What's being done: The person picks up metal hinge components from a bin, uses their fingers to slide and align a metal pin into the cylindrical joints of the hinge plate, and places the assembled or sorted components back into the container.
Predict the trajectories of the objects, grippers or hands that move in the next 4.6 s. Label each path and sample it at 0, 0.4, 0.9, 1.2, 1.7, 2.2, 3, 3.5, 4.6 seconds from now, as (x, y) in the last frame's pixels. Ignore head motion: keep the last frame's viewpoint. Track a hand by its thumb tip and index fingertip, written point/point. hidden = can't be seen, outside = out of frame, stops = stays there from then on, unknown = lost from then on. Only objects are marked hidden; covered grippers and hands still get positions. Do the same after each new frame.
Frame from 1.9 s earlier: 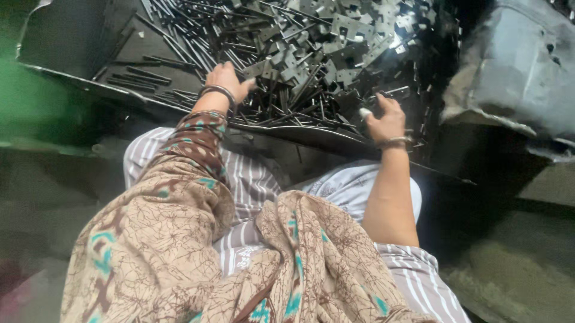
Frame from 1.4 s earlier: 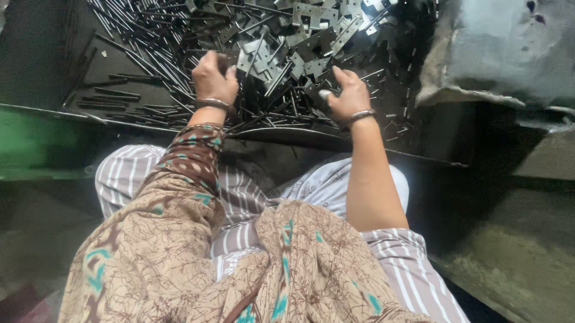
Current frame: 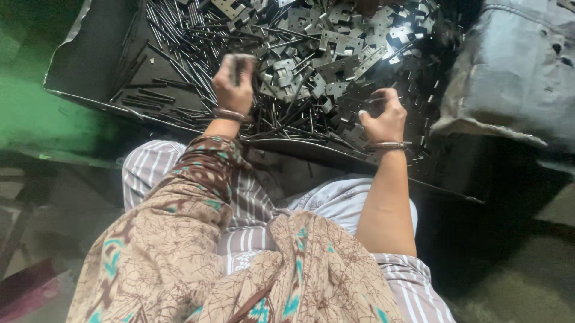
notched steel hinge leaf: (241, 68) (287, 113) (435, 71) (467, 69) (532, 63) stops
notched steel hinge leaf: (374, 106) (307, 86) (451, 68) (532, 44) (544, 65) stops
notched steel hinge leaf: hidden hidden hidden (264, 78) (279, 69) (242, 38) (243, 61) (314, 78) (567, 71)
notched steel hinge leaf: hidden hidden hidden hidden (351, 119) (359, 121) (360, 93) (329, 81) outside
left hand: (254, 67)/(254, 63) (276, 81)/(290, 78) (285, 82)/(258, 70) (278, 86)/(252, 74) (286, 73)/(281, 69) (252, 55)/(243, 22) (258, 67)/(261, 68) (311, 67)/(323, 80) (303, 66)/(298, 59)
right hand: (363, 112)/(370, 97) (326, 110)/(330, 87) (454, 77)/(468, 56) (535, 68)/(556, 33) (360, 136)/(360, 121) (363, 124)/(370, 100) (365, 112)/(369, 93) (335, 109)/(341, 79) (375, 131)/(385, 107)

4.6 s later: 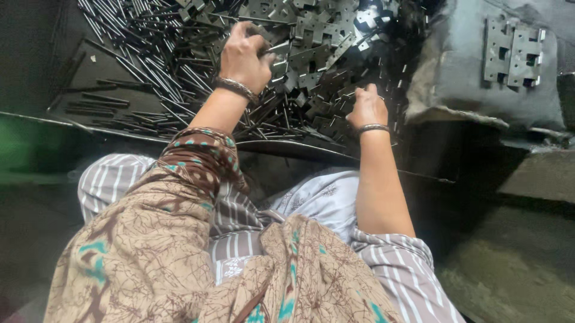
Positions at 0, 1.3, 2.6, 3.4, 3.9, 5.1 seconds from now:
notched steel hinge leaf: (262, 41) (224, 57) (552, 50) (533, 67) stops
notched steel hinge leaf: (352, 97) (367, 92) (564, 53) (543, 71) stops
notched steel hinge leaf: hidden hidden hidden (271, 83) (234, 52) (266, 119)
notched steel hinge leaf: hidden hidden hidden (357, 91) (372, 84) (312, 99)
left hand: (271, 58)/(265, 50) (248, 59)/(253, 62) (253, 86)/(254, 73) (273, 97)/(264, 88) (251, 53)/(249, 49) (267, 99)/(290, 95)
right hand: (348, 120)/(355, 96) (381, 80)/(383, 73) (543, 66)/(558, 41) (356, 96)/(357, 86) (357, 83)/(364, 80) (331, 108)/(326, 100)

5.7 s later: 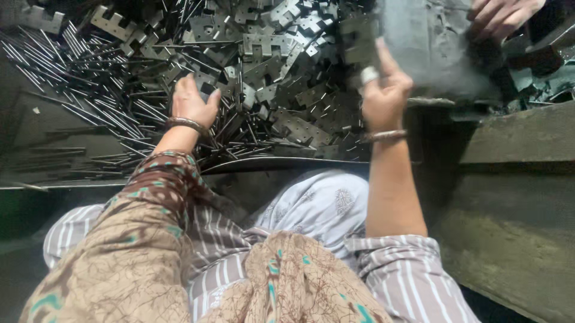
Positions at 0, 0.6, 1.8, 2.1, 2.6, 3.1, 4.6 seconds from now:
notched steel hinge leaf: (356, 49) (429, 40) stops
notched steel hinge leaf: (370, 47) (438, 38) stops
notched steel hinge leaf: hidden hidden hidden (215, 87) (184, 95) (187, 112) (456, 44)
notched steel hinge leaf: hidden hidden (305, 107) (320, 97) (282, 100) (279, 101) (465, 45)
left hand: (223, 93)/(196, 74) (206, 102)/(184, 93) (169, 95)/(167, 95) (208, 111)/(201, 103) (189, 110)/(186, 106) (204, 113)/(206, 101) (184, 48)/(183, 44)
right hand: (369, 71)/(378, 39) (307, 95)/(307, 72) (311, 102)/(309, 89) (325, 95)/(319, 90) (289, 96)/(285, 86) (276, 108)/(279, 81) (287, 99)/(276, 80)

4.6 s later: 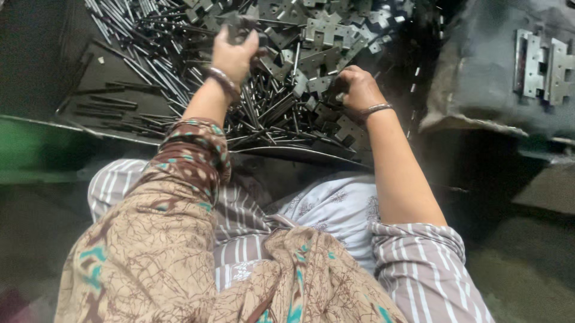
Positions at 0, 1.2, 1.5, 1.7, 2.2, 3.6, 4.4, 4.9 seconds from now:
notched steel hinge leaf: (239, 29) (297, 108) (297, 94) (320, 91) (340, 85) (488, 45) stops
notched steel hinge leaf: (338, 88) (307, 111) (313, 96) (338, 91) (355, 88) (503, 43) stops
notched steel hinge leaf: hidden hidden hidden hidden hidden (270, 121) (262, 107) (311, 93)
notched steel hinge leaf: hidden hidden hidden hidden hidden (301, 68) (267, 105) (325, 92)
left hand: (256, 32)/(255, 28) (289, 75)/(314, 88) (307, 102)/(305, 87) (267, 76)/(254, 55) (276, 91)/(273, 72) (271, 136)/(264, 122) (259, 78)/(286, 99) (247, 79)/(211, 23)
right hand: (342, 98)/(336, 77) (308, 104)/(304, 84) (316, 104)/(320, 79) (338, 102)/(350, 79) (349, 100)/(363, 76) (313, 74)/(301, 52) (276, 126)/(267, 92) (325, 109)/(329, 80)

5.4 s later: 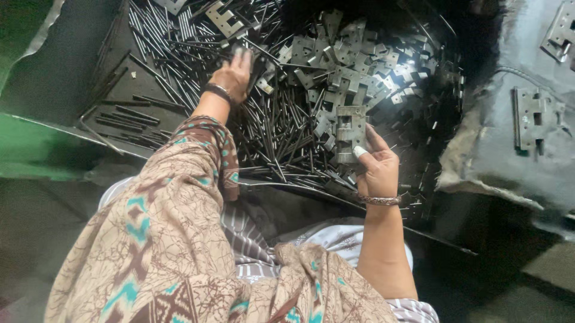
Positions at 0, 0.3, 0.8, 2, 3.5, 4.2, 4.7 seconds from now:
notched steel hinge leaf: (344, 135) (348, 137) (380, 136) (541, 144) (541, 144) (541, 144) hidden
notched steel hinge leaf: (358, 135) (363, 137) (395, 137) (553, 147) (553, 147) (553, 147) hidden
notched steel hinge leaf: hidden hidden (302, 147) (250, 111) (393, 134) (568, 161) (568, 161)
notched steel hinge leaf: hidden hidden hidden (323, 128) (405, 134) outside outside
notched steel hinge leaf: hidden hidden hidden hidden hidden (296, 111) (304, 131)
left hand: (240, 85)/(246, 48) (228, 61)/(228, 42) (289, 160)/(285, 127) (249, 98)/(254, 94) (314, 154)/(314, 128) (293, 106)/(302, 102) (309, 140)/(306, 130)
right hand: (356, 150)/(362, 123) (360, 152)/(365, 126) (393, 149)/(401, 128) (319, 137)/(325, 118) (404, 148)/(413, 127) (424, 131)/(420, 113) (338, 143)/(341, 120)

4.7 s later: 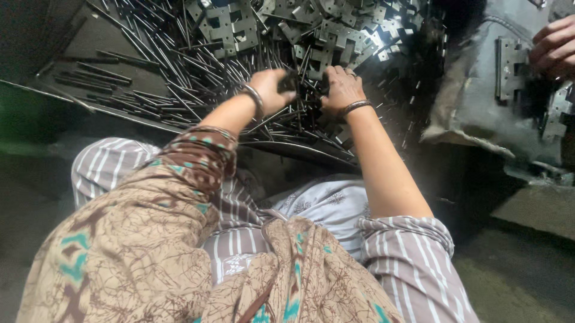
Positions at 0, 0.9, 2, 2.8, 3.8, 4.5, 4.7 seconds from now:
notched steel hinge leaf: (287, 84) (293, 94) (374, 77) (572, 77) (531, 79) stops
notched steel hinge leaf: (322, 85) (351, 82) (393, 81) outside (542, 82) stops
notched steel hinge leaf: hidden hidden hidden hidden (281, 92) (224, 80) (235, 86)
notched steel hinge leaf: hidden hidden hidden hidden hidden (362, 102) (367, 88)
left hand: (293, 94)/(290, 84) (294, 71)/(311, 70) (303, 76)/(316, 46) (260, 63)/(267, 50) (271, 94)/(274, 87) (214, 50)/(230, 57) (241, 64)/(247, 61)
right hand: (325, 98)/(328, 73) (346, 103)/(367, 86) (380, 97)/(388, 81) (558, 95)/outside (332, 75)/(346, 41) (373, 103)/(368, 97) (377, 97)/(379, 86)

